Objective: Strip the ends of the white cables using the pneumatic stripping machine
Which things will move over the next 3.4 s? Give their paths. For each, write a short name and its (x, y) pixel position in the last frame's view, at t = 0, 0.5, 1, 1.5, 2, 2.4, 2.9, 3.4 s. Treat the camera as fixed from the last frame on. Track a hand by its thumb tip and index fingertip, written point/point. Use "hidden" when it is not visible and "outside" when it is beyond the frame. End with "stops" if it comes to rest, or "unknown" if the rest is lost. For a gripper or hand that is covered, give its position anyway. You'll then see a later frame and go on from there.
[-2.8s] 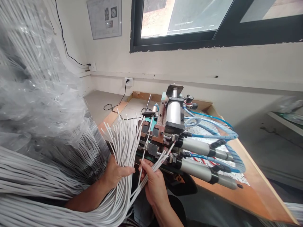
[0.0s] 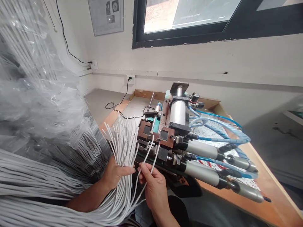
small bunch of white cables: (148, 167) (146, 164) (153, 168) (156, 176) (153, 167) (155, 175) (156, 173) hidden
left hand: (134, 170)/(132, 163) (134, 168)/(133, 158) (135, 164)/(133, 154) (133, 162)/(131, 157) (136, 169)/(134, 161) (134, 169)/(132, 162) (134, 168)/(132, 162) (135, 165)/(134, 153)
right hand: (142, 165)/(139, 167) (141, 161)/(137, 162) (146, 162)/(143, 163) (147, 168)/(144, 171) (143, 161)/(139, 167) (143, 167)/(140, 167) (142, 166)/(142, 174) (134, 180)/(134, 178)

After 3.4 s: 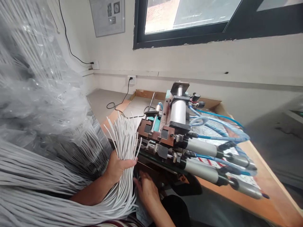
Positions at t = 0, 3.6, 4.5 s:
large bundle of white cables: (127, 159) (131, 146) hidden
left hand: (136, 161)/(135, 150) (140, 146)/(136, 140) unknown
right hand: (135, 177)/(135, 175) (148, 153)/(146, 153) (146, 152)/(143, 153)

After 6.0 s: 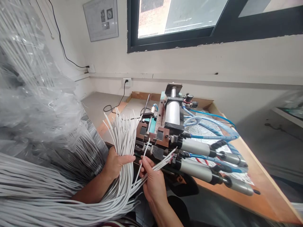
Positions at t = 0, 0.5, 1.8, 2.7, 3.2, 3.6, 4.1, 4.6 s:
large bundle of white cables: (126, 155) (128, 156) hidden (127, 149) (128, 163) (124, 157) (125, 154) (126, 158)
small bunch of white cables: (155, 168) (153, 163) (151, 174) (157, 164) (155, 169) (154, 170) (157, 168) (154, 165)
right hand: (142, 158)/(142, 157) (143, 154)/(141, 155) (134, 170)/(133, 171) (144, 153)/(145, 155) (142, 159)/(140, 160) (140, 163)/(136, 162) (143, 159)/(141, 159) (142, 157)/(138, 157)

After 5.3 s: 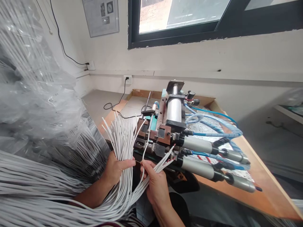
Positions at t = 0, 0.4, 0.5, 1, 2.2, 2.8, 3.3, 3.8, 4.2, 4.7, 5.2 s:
large bundle of white cables: (125, 160) (124, 160) (124, 160) (125, 159) (128, 163) (123, 161) (123, 162) (125, 163) (126, 162) (126, 153) (128, 152)
small bunch of white cables: (157, 168) (158, 171) (159, 177) (159, 168) (154, 161) (156, 181) (158, 180) hidden hidden hidden hidden
left hand: (135, 162)/(132, 158) (135, 162)/(132, 158) (134, 162)/(132, 158) (135, 162)/(132, 157) (138, 166)/(137, 157) (134, 164)/(132, 158) (134, 164)/(131, 160) (135, 165)/(132, 156) (136, 163)/(135, 158) (135, 154)/(132, 151) (137, 154)/(134, 149)
right hand: (143, 160)/(142, 166) (144, 164)/(141, 162) (145, 166)/(142, 164) (144, 160)/(141, 162) (141, 154)/(138, 155) (140, 174)/(139, 180) (143, 173)/(142, 182) (133, 184)/(135, 189) (141, 158)/(137, 159) (144, 153)/(141, 154) (145, 151)/(144, 152)

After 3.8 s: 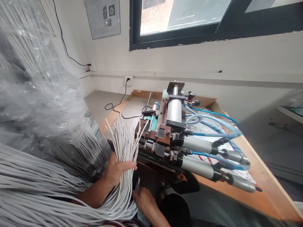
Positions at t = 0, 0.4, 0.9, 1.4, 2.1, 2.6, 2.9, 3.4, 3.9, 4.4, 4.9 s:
large bundle of white cables: (126, 161) (128, 160) (128, 151) (129, 151) (129, 153) (130, 159) (126, 162) (125, 162) (126, 168) (125, 165) (124, 164)
small bunch of white cables: hidden (143, 157) (144, 156) (146, 158) (152, 163) (151, 160) (152, 170) (153, 181) (149, 170) (152, 175) (147, 172)
left hand: (136, 163)/(134, 155) (138, 162)/(136, 156) (137, 153)/(134, 150) (139, 152)/(136, 148) (138, 155)/(136, 151) (139, 162)/(139, 153) (137, 165)/(134, 162) (135, 164)/(131, 161) (137, 172)/(135, 166) (135, 169)/(132, 164) (133, 167)/(131, 163)
right hand: (134, 183)/(137, 188) (142, 156)/(138, 158) (146, 152)/(143, 153) (147, 149)/(145, 151) (146, 152)/(146, 155) (142, 151)/(139, 152) (143, 160)/(142, 160) (144, 171)/(141, 170) (141, 159)/(138, 162) (141, 166)/(142, 175) (135, 172)/(135, 177)

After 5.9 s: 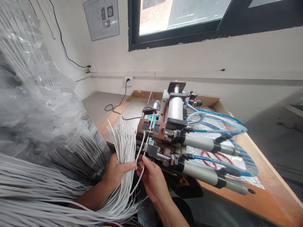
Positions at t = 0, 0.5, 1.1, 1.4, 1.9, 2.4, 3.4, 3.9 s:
large bundle of white cables: (127, 163) (126, 161) (127, 163) (126, 158) (127, 163) (124, 161) (121, 177) (114, 182)
small bunch of white cables: (143, 164) (148, 166) (151, 170) (151, 166) (152, 171) (152, 170) (137, 221) outside
left hand: (136, 165)/(135, 158) (134, 162)/(133, 159) (135, 164)/(133, 159) (134, 159)/(132, 156) (135, 163)/(134, 160) (133, 161)/(132, 158) (132, 180)/(135, 175) (124, 182)/(124, 177)
right hand: (143, 156)/(138, 158) (143, 159)/(142, 163) (140, 160)/(138, 159) (144, 155)/(144, 158) (140, 160)/(138, 161) (142, 159)/(140, 163) outside (133, 224)/outside

